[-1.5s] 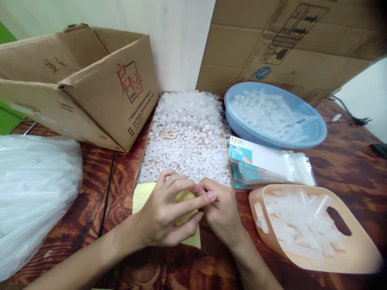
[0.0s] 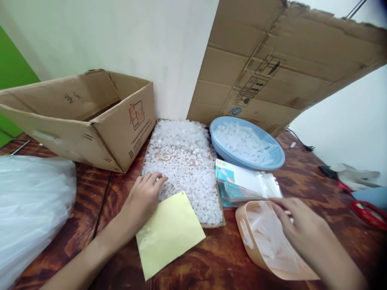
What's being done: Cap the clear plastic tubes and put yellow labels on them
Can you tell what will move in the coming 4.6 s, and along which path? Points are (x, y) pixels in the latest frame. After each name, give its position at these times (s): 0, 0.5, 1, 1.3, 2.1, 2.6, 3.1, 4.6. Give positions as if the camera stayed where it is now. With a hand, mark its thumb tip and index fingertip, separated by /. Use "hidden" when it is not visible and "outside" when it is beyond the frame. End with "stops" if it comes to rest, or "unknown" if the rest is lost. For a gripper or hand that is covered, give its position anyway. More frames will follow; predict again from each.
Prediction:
clear plastic tube: hidden hidden (248, 149) (232, 200) (194, 197) (214, 198) (218, 199) (194, 209)
left hand: (160, 185)/(169, 183) (161, 186)/(165, 186) (162, 178)/(168, 174) (177, 192)/(174, 190) (181, 190)/(180, 193) (174, 166)/(176, 166) (167, 149)/(166, 149) (187, 205)/(179, 220)
right hand: (273, 200)/(267, 197) (237, 154)/(229, 153) (245, 147)/(245, 147) (234, 189)/(235, 180) (201, 198)/(193, 194) (211, 196)/(204, 189) (211, 198)/(209, 194) (195, 208)/(195, 209)

